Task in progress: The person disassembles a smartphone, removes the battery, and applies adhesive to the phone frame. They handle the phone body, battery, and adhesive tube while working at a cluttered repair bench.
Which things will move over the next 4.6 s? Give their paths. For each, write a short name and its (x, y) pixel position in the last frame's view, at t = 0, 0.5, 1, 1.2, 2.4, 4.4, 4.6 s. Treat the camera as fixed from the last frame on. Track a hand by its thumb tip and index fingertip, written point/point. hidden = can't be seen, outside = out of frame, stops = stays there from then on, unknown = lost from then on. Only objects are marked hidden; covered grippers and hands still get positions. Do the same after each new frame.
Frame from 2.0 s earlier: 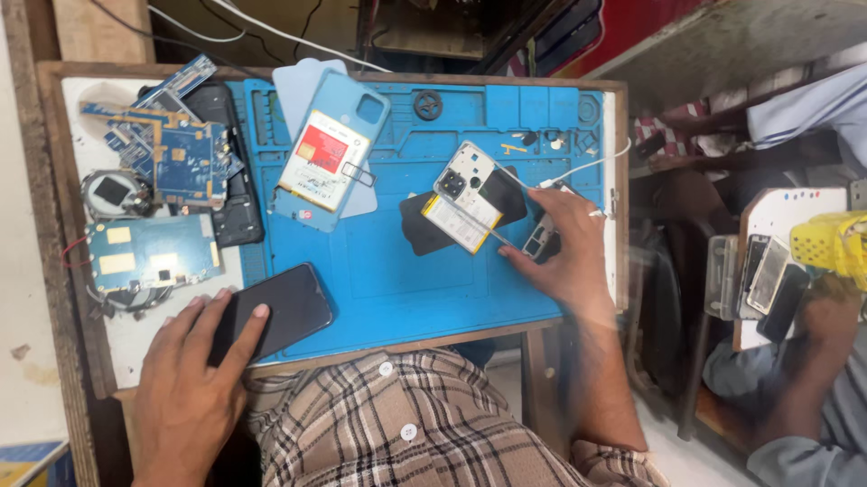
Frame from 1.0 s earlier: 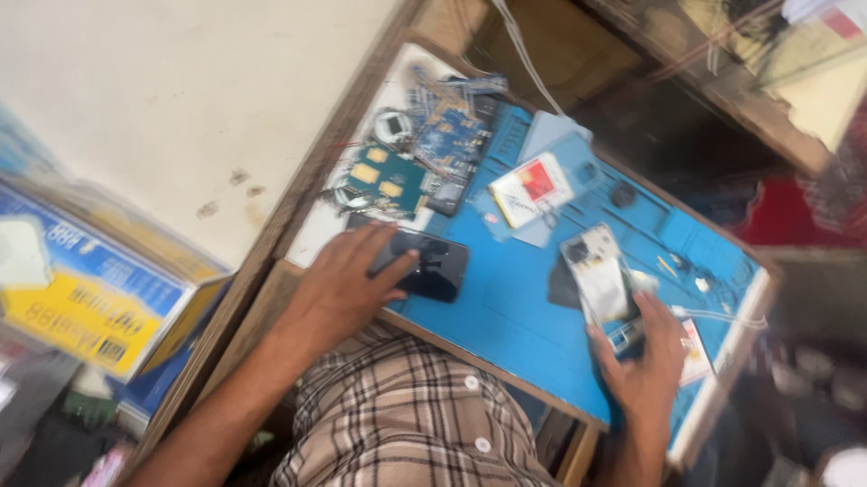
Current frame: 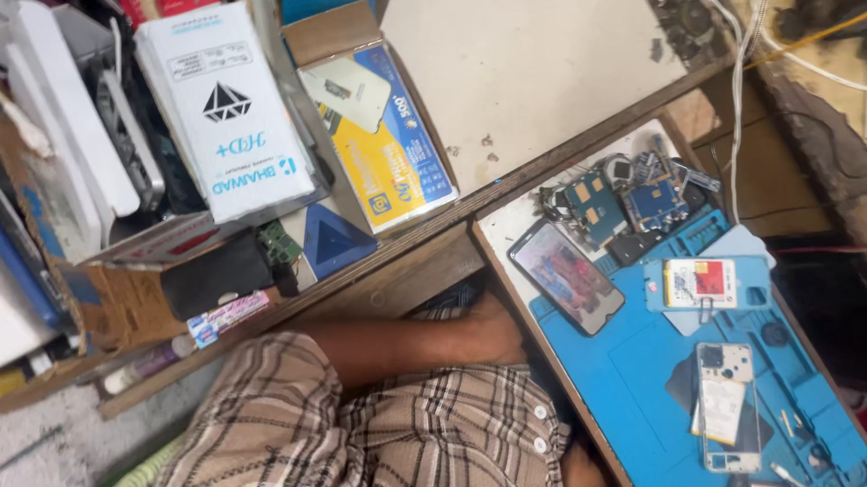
opened smartphone body: hidden hidden hidden hidden (683, 210) (735, 428) (731, 443)
white and yellow battery with green sticker: hidden hidden hidden hidden hidden (734, 422) (730, 439)
white Bhaiwad HD+ envelope: (228, 114) (228, 114) (228, 114) (240, 127) (702, 182) (556, 166) (556, 166)
left hand: (533, 334)/(520, 318) (502, 364)/(495, 348) (269, 122)/(175, 27) (289, 124)/(195, 36) (701, 107)/(713, 125) (645, 45)/(629, 20) (712, 115)/(731, 50)
right hand: (543, 421)/(572, 402) (552, 432)/(581, 408) (576, 444)/(574, 377) (489, 377)/(475, 324) (733, 263)/(749, 255) (736, 465)/(758, 475) (734, 480)/outside

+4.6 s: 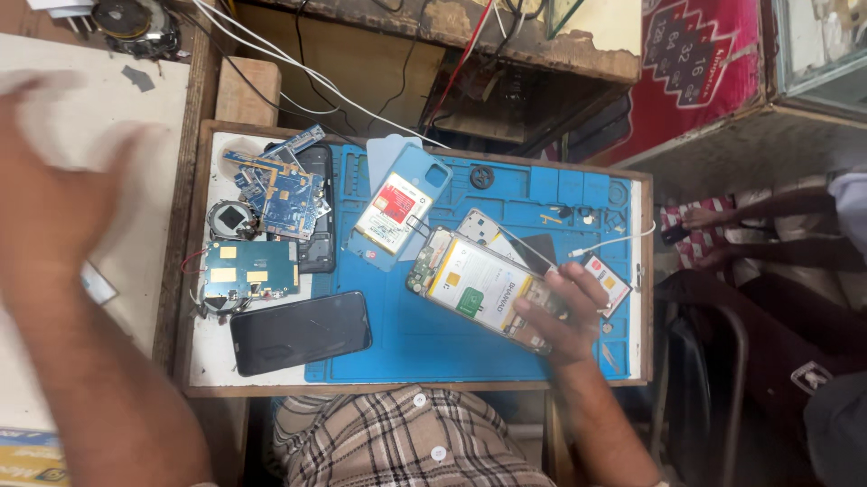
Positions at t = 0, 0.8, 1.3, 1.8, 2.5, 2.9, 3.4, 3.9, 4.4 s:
opened smartphone body: (482, 287) (509, 257) (501, 286) (463, 280) (459, 267) (469, 269) (475, 272) (475, 268) (478, 275)
white and yellow battery with green sticker: (480, 285) (503, 272) (506, 299) (469, 293) (463, 277) (473, 281) (480, 284) (482, 280) hidden
left hand: (130, 140)/(38, 83) (499, 287)/(497, 260) (480, 298)/(521, 242) (452, 293)/(484, 226) (442, 268)/(484, 233) (445, 270)/(490, 242) (455, 278)/(492, 247) (458, 279)/(488, 242) (477, 298)/(476, 230)
right hand: (509, 301)/(514, 307) (541, 290)/(553, 259) (532, 305)/(539, 278) (497, 285)/(508, 251) (488, 313)/(503, 282) (485, 324)/(490, 311) (487, 328)/(491, 314) (491, 317)/(496, 311) (493, 324)/(496, 315)

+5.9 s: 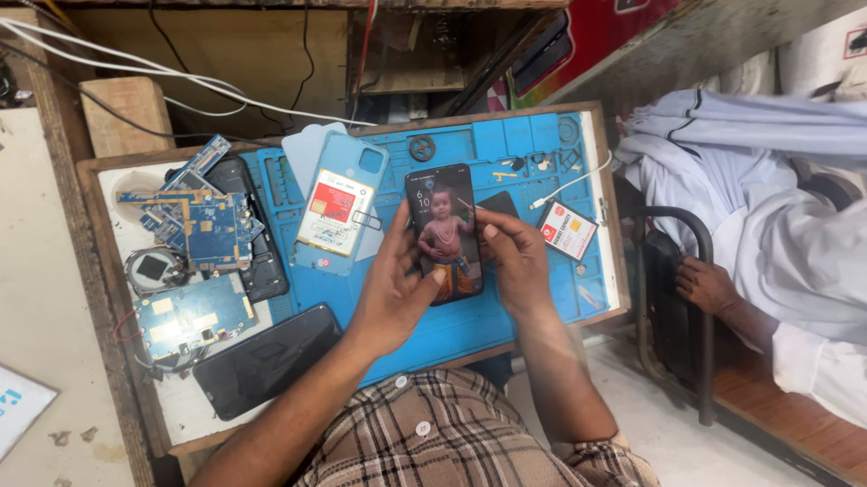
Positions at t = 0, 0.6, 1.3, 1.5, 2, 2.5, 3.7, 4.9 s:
opened smartphone body: (444, 234) (446, 237) (442, 230) (442, 229) (450, 227) (414, 232) (421, 254) (407, 239)
white and yellow battery with green sticker: hidden hidden hidden hidden hidden hidden (422, 268) (411, 251)
left hand: (439, 276)/(402, 200) (425, 281)/(408, 198) (419, 279)/(403, 192) (418, 286)/(403, 194) (433, 274)/(410, 190) (392, 223)/(394, 174) (385, 234)/(449, 231) (367, 216)/(431, 204)
right hand: (488, 229)/(475, 214) (469, 220)/(468, 216) (459, 269)/(468, 208) (456, 277)/(471, 212) (466, 251)/(476, 214) (439, 313)/(433, 221) (449, 237)/(455, 224) (430, 292)/(428, 283)

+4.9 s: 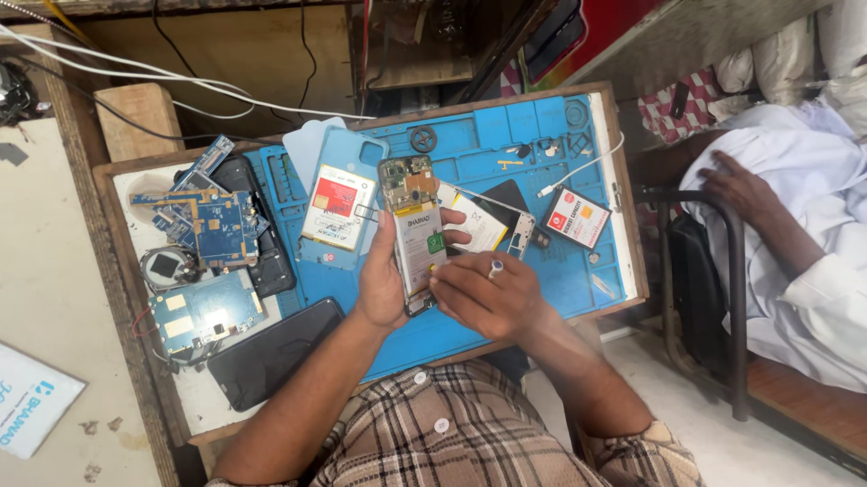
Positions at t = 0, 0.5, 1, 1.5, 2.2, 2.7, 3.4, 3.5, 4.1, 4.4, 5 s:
opened smartphone body: (416, 234) (413, 237) (358, 231) (375, 235) (354, 236) (362, 233) (370, 234) (372, 235) (376, 229) (389, 233) (397, 243)
white and yellow battery with green sticker: (420, 246) (433, 250) (480, 280) (456, 313) stops
left hand: (376, 212)/(440, 199) (423, 234)/(432, 206) (290, 243)/(378, 171) (309, 225)/(394, 174) (305, 282)/(354, 178) (310, 263)/(376, 179) (348, 281)/(376, 192) (346, 280)/(379, 190) (353, 266)/(402, 198) (374, 273)/(429, 223) (350, 237)/(417, 214)
right hand: (439, 287)/(437, 278) (454, 269)/(459, 239) (507, 294)/(500, 279) (459, 292)/(467, 269) (395, 301)/(394, 291) (377, 282)/(381, 275) (382, 283)/(387, 261) (381, 283)/(382, 265) (385, 269)/(387, 251) (397, 268)/(405, 262) (391, 258)/(384, 239)

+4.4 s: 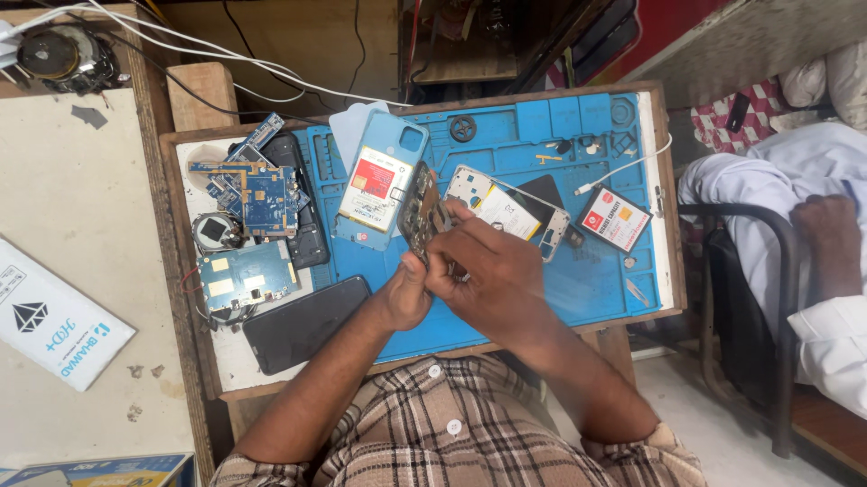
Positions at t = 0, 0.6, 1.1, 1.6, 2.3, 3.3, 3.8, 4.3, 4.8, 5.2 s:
opened smartphone body: (423, 219) (430, 230) (442, 233) (445, 235) (453, 245) (439, 220) (433, 200) (427, 203) (383, 201) (382, 207)
left hand: (405, 257)/(464, 213) (384, 220)/(452, 203) (399, 217)/(462, 214) (402, 215)/(462, 215) (419, 203)/(471, 214) (449, 243)/(454, 195) (454, 216)/(446, 163) (434, 229)/(425, 142) (404, 182)/(406, 155) (410, 191)/(408, 166)
right hand: (428, 254)/(436, 249) (423, 244)/(418, 224) (446, 235)/(428, 227) (437, 237)/(432, 224) (473, 253)/(473, 246) (438, 237)/(467, 223) (435, 215)/(456, 187) (433, 195)/(441, 212) (406, 204)/(427, 222) (415, 220)/(434, 230)

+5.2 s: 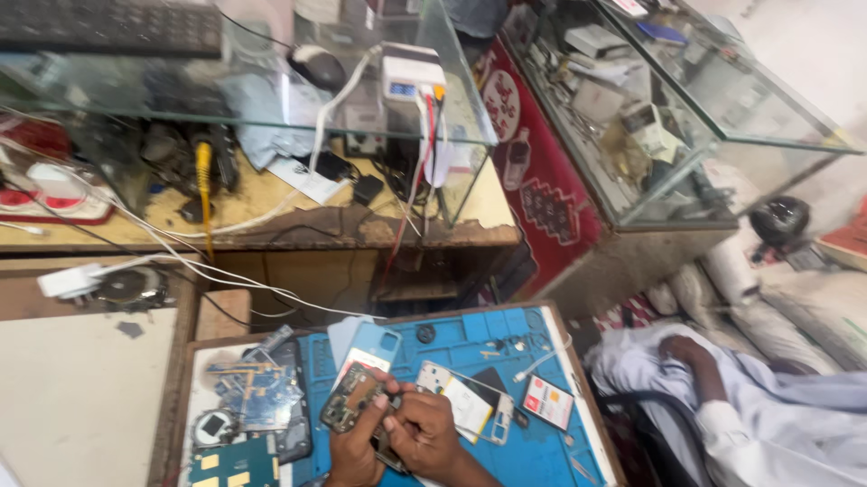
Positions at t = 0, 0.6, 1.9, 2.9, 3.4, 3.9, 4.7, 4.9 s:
opened smartphone body: (363, 411) (361, 431) (362, 412) (375, 430) (393, 414) (406, 415) (404, 422) (385, 405)
clear adhesive film strip: hidden hidden (390, 407) (388, 458) hidden hidden hidden (403, 460)
left hand: (384, 398)/(383, 378) (373, 420)/(379, 396) (366, 395)/(372, 373) (371, 382)/(400, 391) (386, 388)/(420, 396) (392, 393)/(430, 418) (403, 409)/(431, 426) (390, 407)/(414, 412)
right hand: (389, 420)/(405, 428) (391, 454)/(401, 455) (412, 431)/(410, 437) (405, 466)/(412, 431) (389, 448)/(382, 441) (405, 464)/(392, 459) (408, 468)/(408, 467) (422, 474)/(424, 470)

